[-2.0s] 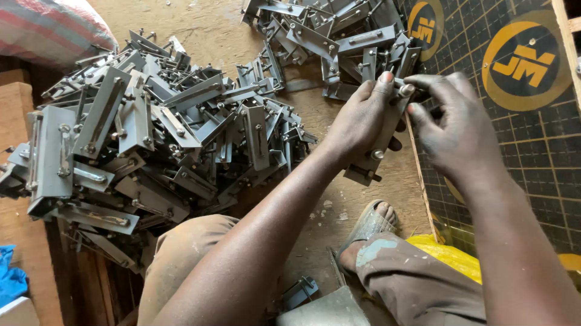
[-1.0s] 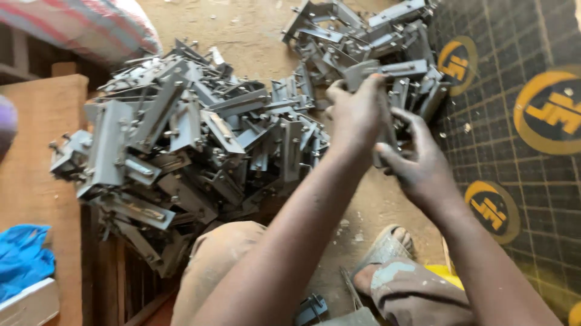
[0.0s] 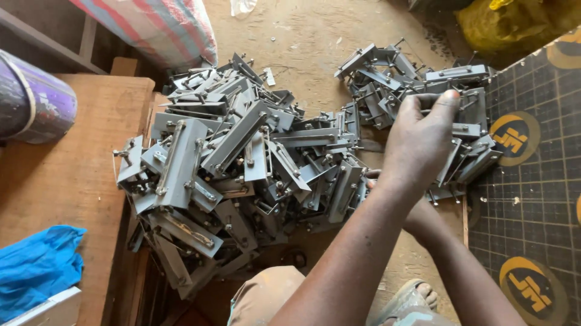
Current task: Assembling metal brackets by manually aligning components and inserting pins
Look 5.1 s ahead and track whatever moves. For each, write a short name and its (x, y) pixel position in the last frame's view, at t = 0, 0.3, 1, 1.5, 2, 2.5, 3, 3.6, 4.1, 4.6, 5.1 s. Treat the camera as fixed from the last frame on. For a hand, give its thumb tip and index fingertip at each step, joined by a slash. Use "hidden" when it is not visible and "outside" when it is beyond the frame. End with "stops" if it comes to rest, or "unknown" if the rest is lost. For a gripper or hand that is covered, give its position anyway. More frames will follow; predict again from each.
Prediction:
grey metal angle bracket with bolts: (363, 188) (363, 203) (363, 203) (363, 203) (363, 203) (363, 203) (363, 203) hidden hidden hidden hidden
grey metal angle bracket with bolts: hidden hidden hidden hidden (468, 150) (464, 153) (458, 164) (405, 278) outside outside outside
grey metal angle bracket with bolts: hidden hidden (440, 161) (440, 161) (440, 161) (440, 161) (435, 171) (425, 229) (444, 238) stops
grey metal angle bracket with bolts: hidden hidden (477, 192) (477, 192) (477, 192) (477, 192) (443, 198) (413, 244) stops
left hand: (455, 95)/(449, 107) (497, 132)/(479, 139) (496, 205)/(472, 202) (494, 215)/(472, 209) (483, 212)/(465, 210) (496, 226)/(480, 214) (498, 202)/(491, 200) (522, 190)/(497, 184) (557, 249)/(512, 239) outside outside
right hand: (388, 192)/(381, 183) (421, 215)/(412, 204) (441, 165)/(447, 167) (428, 174)/(433, 170) (434, 162)/(456, 156) (440, 161)/(455, 157) (433, 166)/(455, 172) (404, 253)/(430, 258) outside outside outside

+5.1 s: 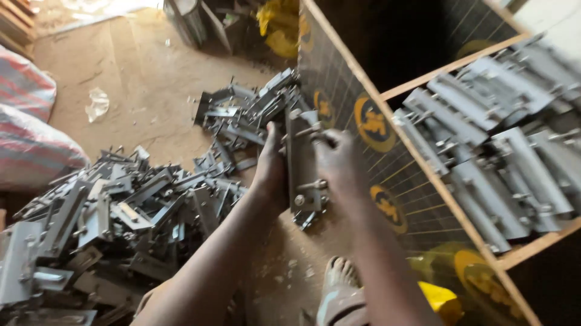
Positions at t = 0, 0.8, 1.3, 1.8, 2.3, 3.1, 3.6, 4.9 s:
grey metal angle bracket with bolts: (303, 161) (283, 150) (279, 152) (270, 152) (255, 147) (265, 152) (269, 153) (273, 152)
left hand: (273, 118)/(318, 132) (255, 122)/(285, 133) (248, 124)/(276, 133) (233, 131)/(266, 133) (218, 130)/(253, 129) (233, 135)/(263, 136) (236, 134)/(268, 136) (250, 129)/(274, 138)
right hand: (313, 140)/(311, 146) (318, 149)/(316, 166) (312, 157)/(312, 123) (316, 152)/(312, 148) (269, 176)/(270, 146) (285, 168)/(280, 145) (290, 159)/(286, 155) (281, 176)/(284, 162)

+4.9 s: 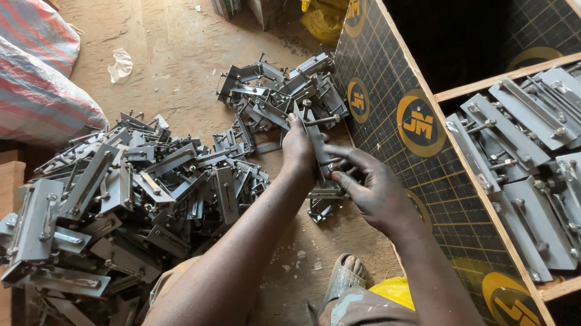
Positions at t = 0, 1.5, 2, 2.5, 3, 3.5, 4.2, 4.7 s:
grey metal angle bracket with bolts: (316, 143) (323, 144) (348, 159) (346, 158) (348, 162) stops
left hand: (290, 114)/(313, 127) (301, 111)/(323, 129) (339, 117)/(359, 141) (339, 116)/(359, 137) (356, 120)/(363, 139) stops
right hand: (327, 170)/(331, 156) (372, 151)/(371, 145) (399, 134)/(381, 154) (380, 150)/(383, 144) (383, 141)/(377, 156) (386, 143)/(379, 161) (397, 139)/(384, 172) (383, 143)/(380, 167)

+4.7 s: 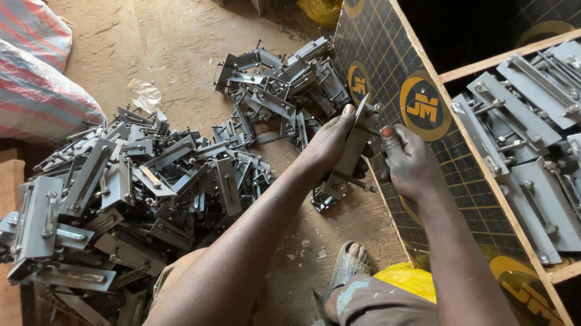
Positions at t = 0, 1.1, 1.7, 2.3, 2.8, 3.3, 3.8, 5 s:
left hand: (361, 103)/(369, 123) (369, 104)/(374, 123) (356, 105)/(367, 125) (361, 102)/(367, 123) (377, 116)/(370, 134) (377, 118)/(371, 137) (371, 112)/(364, 133) (366, 122)/(363, 141)
right hand: (388, 128)/(384, 153) (385, 129)/(383, 153) (390, 127)/(383, 140) (386, 136)/(387, 148) (387, 129)/(391, 124) (382, 133)/(402, 118) (388, 127)/(398, 136) (382, 136)/(391, 129)

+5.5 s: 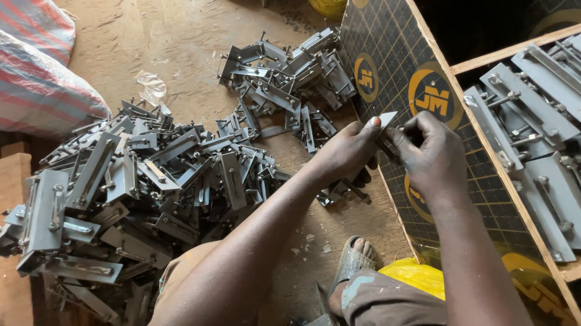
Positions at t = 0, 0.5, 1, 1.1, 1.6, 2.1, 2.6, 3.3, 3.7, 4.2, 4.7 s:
grey metal angle bracket with bolts: (370, 152) (366, 150) (366, 151) (367, 152) (368, 152) (366, 150) (359, 145) (328, 125) (334, 128) (334, 127) (327, 116)
left hand: (382, 118)/(377, 139) (373, 114)/(370, 139) (376, 114)/(368, 147) (376, 115)/(371, 149) (378, 115)/(373, 144) (380, 111)/(374, 132) (353, 96)/(372, 120) (302, 85)/(334, 105) (312, 84)/(339, 101) (311, 83)/(340, 103) (331, 91)/(323, 110)
right hand: (389, 132)/(403, 132) (392, 137)/(393, 124) (386, 136)/(399, 117) (393, 137)/(398, 129) (396, 139)/(397, 117) (398, 120)/(403, 137) (403, 118)/(391, 142) (355, 144)/(355, 150) (354, 138)/(356, 159) (358, 134)/(362, 170) (359, 161)/(364, 167)

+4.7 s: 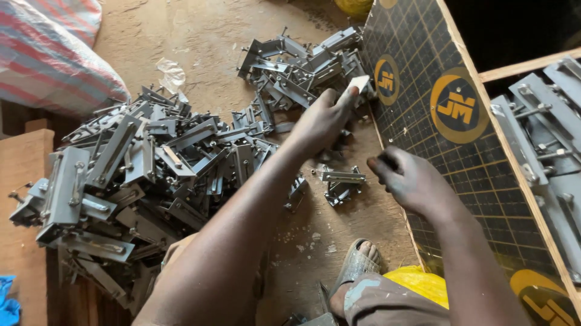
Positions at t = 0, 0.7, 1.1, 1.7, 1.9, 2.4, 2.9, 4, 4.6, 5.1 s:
grey metal angle bracket with bolts: (350, 113) (189, 135) stops
grey metal angle bracket with bolts: (343, 177) (343, 177) (343, 177) (358, 162) (364, 155) (387, 131) (403, 142) (350, 118) (335, 116) (342, 121)
left hand: (357, 88)/(346, 108) (276, 125)/(266, 117) (355, 140)/(343, 134) (353, 151)/(342, 142) (356, 147)/(344, 140) (336, 80)/(332, 90) (383, 75)/(399, 121) (327, 71)/(357, 102) (311, 67)/(334, 99) (324, 69)/(339, 105)
right hand: (378, 160)/(382, 167) (356, 163)/(361, 163) (357, 180)/(363, 180) (318, 155)/(323, 155) (326, 143)/(331, 143) (391, 107)/(392, 114) (428, 121)/(424, 122) (417, 117)/(386, 148) (415, 121)/(396, 143) (391, 130)/(378, 137)

